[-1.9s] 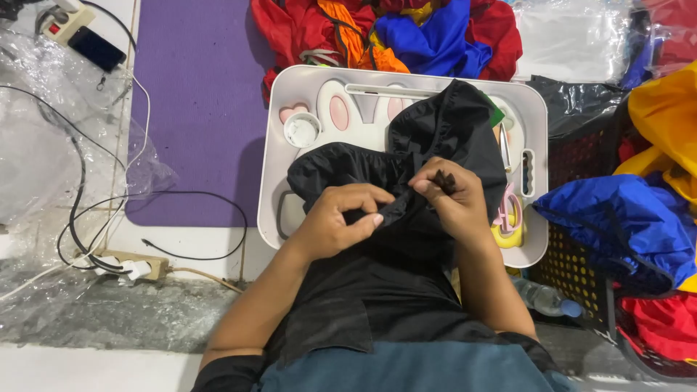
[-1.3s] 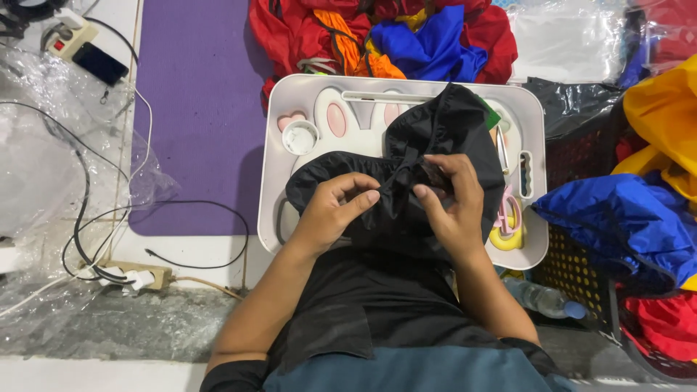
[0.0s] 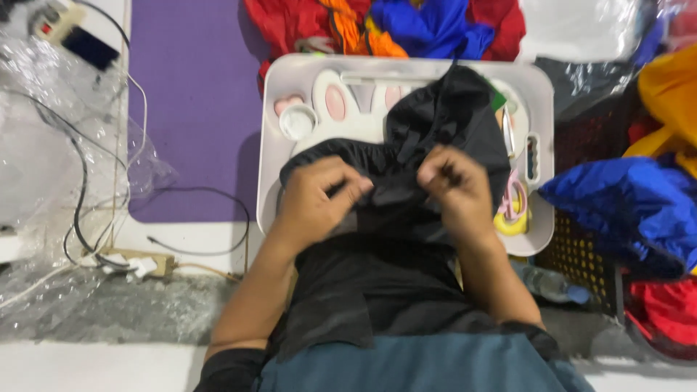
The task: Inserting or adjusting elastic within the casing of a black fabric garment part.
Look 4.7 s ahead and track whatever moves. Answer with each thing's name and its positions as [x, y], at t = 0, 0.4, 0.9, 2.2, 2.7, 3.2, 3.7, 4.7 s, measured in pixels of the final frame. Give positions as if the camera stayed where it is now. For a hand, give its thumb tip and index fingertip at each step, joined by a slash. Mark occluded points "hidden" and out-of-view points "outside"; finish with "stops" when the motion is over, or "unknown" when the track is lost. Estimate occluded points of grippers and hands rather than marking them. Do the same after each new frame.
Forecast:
black elastic-edged fabric piece: [412, 161] [409, 158] [409, 157] [420, 148] [416, 152] [418, 154] [417, 152] [410, 147]
black thread snips: [446, 176] [482, 149] [477, 144] hidden [472, 153] [464, 150] [485, 159] [421, 179]
left hand: [369, 181]/[364, 191] [347, 165]/[352, 187] [338, 169]/[355, 183] [348, 270]/[326, 259] [372, 175]/[374, 183] [400, 189]/[407, 172] [391, 176]/[401, 156] [380, 177]/[383, 169]
right hand: [420, 171]/[422, 177] [449, 149]/[449, 157] [448, 143]/[445, 150] [360, 214]/[363, 209] [436, 147]/[433, 156] [427, 145]/[425, 147] [486, 180]/[485, 126] [423, 189]/[421, 158]

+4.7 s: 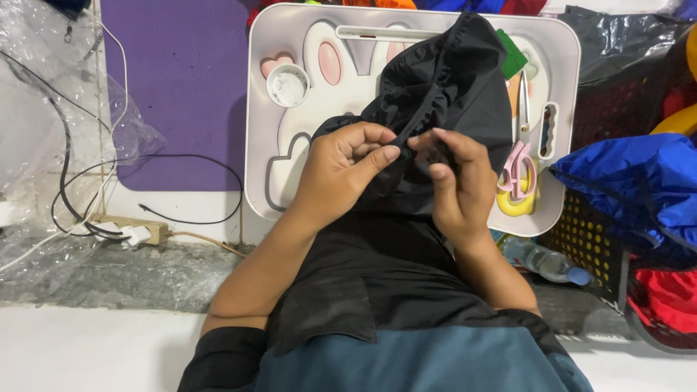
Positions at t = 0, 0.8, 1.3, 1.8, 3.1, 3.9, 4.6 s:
black thread snips: [438, 156] [422, 152] [424, 156] [441, 154] [486, 162] [501, 150] [509, 139]
left hand: [390, 151]/[394, 142] [390, 154]/[400, 139] [390, 154]/[399, 139] [389, 155]/[396, 141] [398, 157]/[411, 142] [369, 143]/[378, 159] [357, 135]/[369, 152]
right hand: [439, 168]/[438, 132] [418, 158]/[427, 129] [422, 161]/[428, 133] [441, 163]/[442, 132] [486, 175]/[489, 145] [460, 137]/[457, 142] [474, 128]/[468, 138]

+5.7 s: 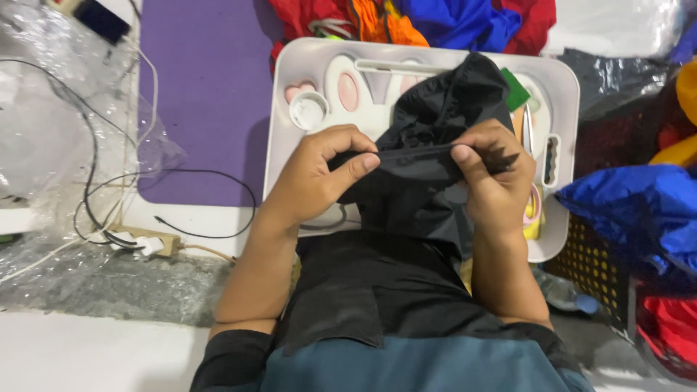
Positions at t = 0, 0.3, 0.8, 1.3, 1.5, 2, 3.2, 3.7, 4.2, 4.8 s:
black thread snips: [499, 162] [492, 158] [490, 152] [490, 151] [486, 151] [466, 211] [444, 171] [448, 165] [493, 156] [492, 151]
left hand: [374, 159]/[381, 160] [374, 161]/[381, 168] [357, 156]/[371, 162] [360, 161]/[375, 170] [357, 157]/[372, 165] [344, 149]/[346, 167] [385, 160]/[395, 150] [395, 159]/[407, 150] [386, 161]/[390, 164] [379, 167]/[382, 177]
right hand: [458, 144]/[457, 146] [455, 148]/[454, 152] [454, 146]/[451, 149] [455, 146]/[451, 150] [449, 148]/[448, 151] [461, 170]/[471, 185] [429, 178]/[437, 145] [441, 168]/[444, 143] [461, 155]/[465, 158] [462, 152]/[467, 155]

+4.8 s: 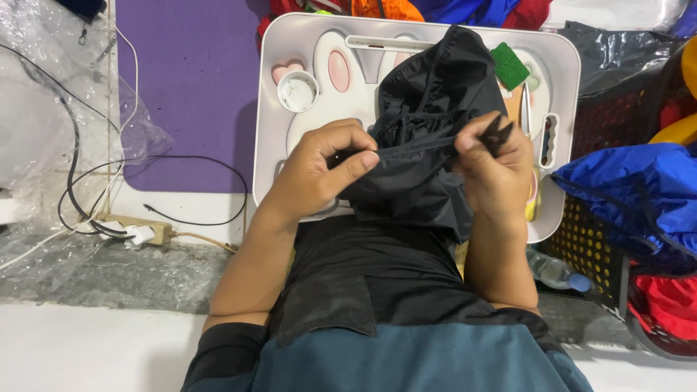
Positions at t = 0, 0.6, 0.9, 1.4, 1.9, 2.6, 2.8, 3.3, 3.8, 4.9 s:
black elastic-edged fabric piece: [425, 133] [430, 125] [430, 125] [429, 130] [392, 118] [384, 109] [384, 111] [385, 111] [389, 111] [385, 122]
black thread snips: [493, 136] [431, 162] [423, 158] [440, 151] [499, 119] [450, 154] [428, 152] [489, 146] [492, 156] [541, 138]
left hand: [375, 155]/[378, 165] [388, 156]/[399, 145] [392, 156]/[404, 142] [388, 149]/[395, 143] [383, 159]/[383, 156] [397, 153]/[407, 131] [400, 157]/[409, 135] [398, 157]/[410, 136] [390, 148]/[391, 164] [337, 109]/[332, 142]
right hand: [462, 138]/[467, 141] [420, 165]/[426, 135] [416, 159]/[422, 134] [407, 154]/[420, 148] [467, 132]/[468, 132] [430, 158]/[446, 132] [423, 156]/[429, 133] [473, 148]/[496, 129] [453, 145]/[452, 147] [498, 124]/[493, 135]

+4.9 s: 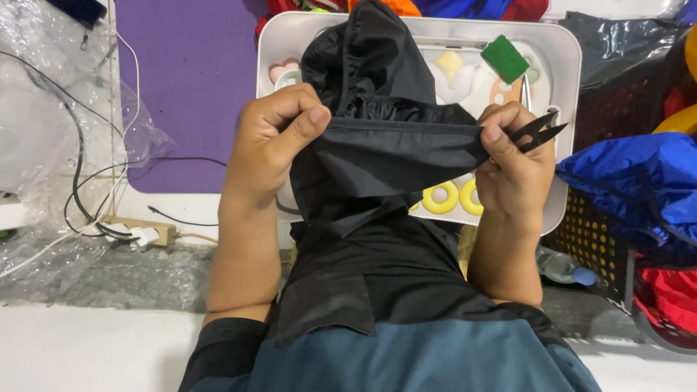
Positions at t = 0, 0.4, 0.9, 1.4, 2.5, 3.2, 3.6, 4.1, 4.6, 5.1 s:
black thread snips: [534, 133] [500, 152] [468, 174] [462, 184] [466, 186] [496, 189] [497, 198] [502, 172] [478, 155] [432, 169]
left hand: [326, 108]/[323, 141] [360, 139]/[370, 137] [349, 126]/[358, 127] [353, 129]/[365, 121] [354, 151]/[361, 167] [327, 146]/[339, 159] [352, 141]/[377, 134] [357, 153]/[368, 167] [369, 152]/[381, 162] [383, 157]/[396, 161]
right hand: [491, 120]/[485, 131] [460, 132]/[460, 136] [465, 133]/[465, 139] [443, 147]/[455, 152] [470, 154]/[472, 157] [503, 154]/[503, 161] [510, 157]/[504, 172] [476, 140]/[476, 145] [471, 157]/[479, 132] [429, 170]/[435, 155]

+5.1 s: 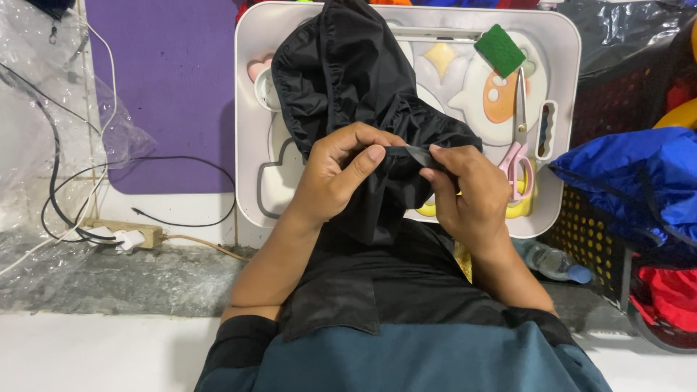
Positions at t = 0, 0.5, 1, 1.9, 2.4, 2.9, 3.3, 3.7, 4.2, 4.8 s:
black elastic-edged fabric piece: [368, 114] [370, 114] [368, 122] [376, 122] [371, 118] [377, 117] [379, 119] stops
black thread snips: [429, 160] [447, 173] [489, 145] [521, 133] [456, 180] [474, 159] [491, 149] [453, 145] [438, 153] [435, 171]
left hand: [380, 149]/[393, 152] [401, 162]/[410, 166] [358, 144]/[350, 175] [356, 158]/[372, 163] [382, 162]/[395, 151] [385, 158]/[387, 137] [384, 168]/[394, 157] [387, 165]/[397, 163] [401, 180]/[407, 171] [394, 161]/[396, 153]
right hand: [427, 161]/[432, 146] [416, 173]/[416, 153] [458, 142]/[461, 147] [483, 131]/[488, 137] [414, 171]/[431, 135] [444, 129]/[448, 129] [455, 123]/[460, 122] [424, 127]/[427, 125] [415, 147]/[413, 132] [424, 181]/[430, 151]

